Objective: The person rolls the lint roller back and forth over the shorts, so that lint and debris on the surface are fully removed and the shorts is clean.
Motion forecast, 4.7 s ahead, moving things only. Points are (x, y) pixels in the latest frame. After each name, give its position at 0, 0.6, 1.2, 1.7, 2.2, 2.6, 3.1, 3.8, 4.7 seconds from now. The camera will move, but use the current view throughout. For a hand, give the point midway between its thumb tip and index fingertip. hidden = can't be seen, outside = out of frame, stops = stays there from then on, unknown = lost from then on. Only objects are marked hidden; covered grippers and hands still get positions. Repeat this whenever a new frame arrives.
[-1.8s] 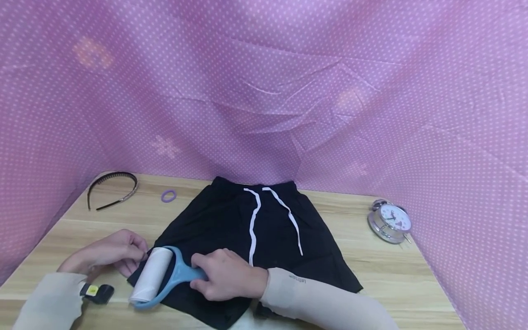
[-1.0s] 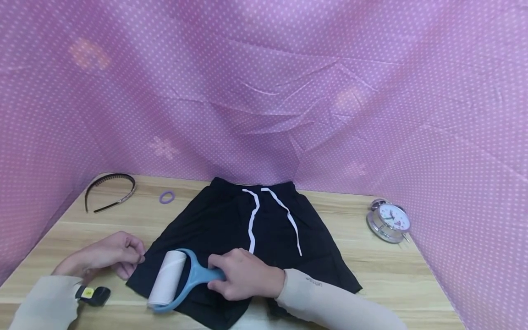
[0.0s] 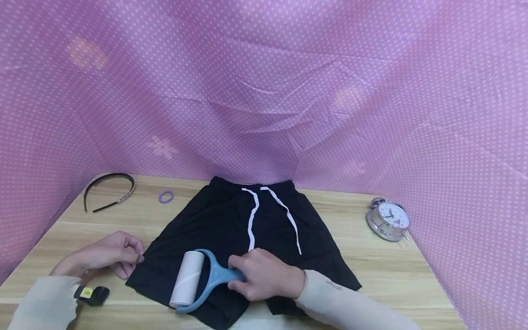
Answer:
blue-handled lint roller: (215, 274) (233, 275) (250, 273) (261, 272) (270, 272) (276, 270) (284, 267) (299, 265) (317, 266)
right hand: (229, 279) (246, 279) (262, 277) (274, 276) (282, 276) (288, 274) (296, 271) (309, 271) (326, 271)

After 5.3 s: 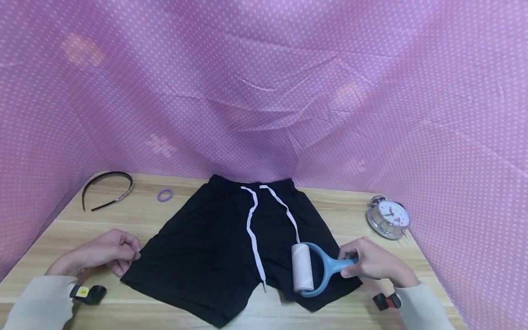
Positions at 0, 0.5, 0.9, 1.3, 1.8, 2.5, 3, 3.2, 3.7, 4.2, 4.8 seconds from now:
blue-handled lint roller: (329, 265) (340, 266) (347, 267) (360, 270) (370, 274) (388, 279) (396, 284) (401, 287) (410, 290) (412, 281) (384, 213)
left hand: (133, 257) (133, 257) (132, 257) (132, 257) (133, 256) (132, 256) (133, 256) (133, 257) (133, 256) (144, 250) (148, 246)
right hand: (338, 271) (348, 273) (356, 275) (367, 277) (378, 281) (396, 287) (405, 292) (409, 295) (419, 301) (418, 290) (384, 225)

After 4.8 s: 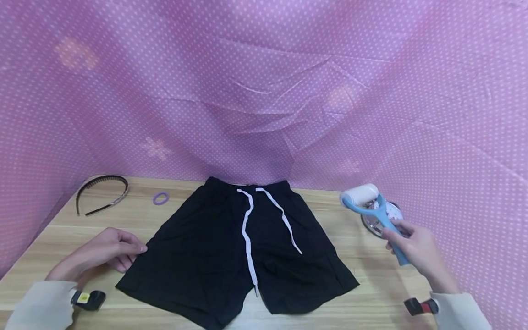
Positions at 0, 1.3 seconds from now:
blue-handled lint roller: (379, 213) (341, 206)
right hand: (379, 225) (337, 214)

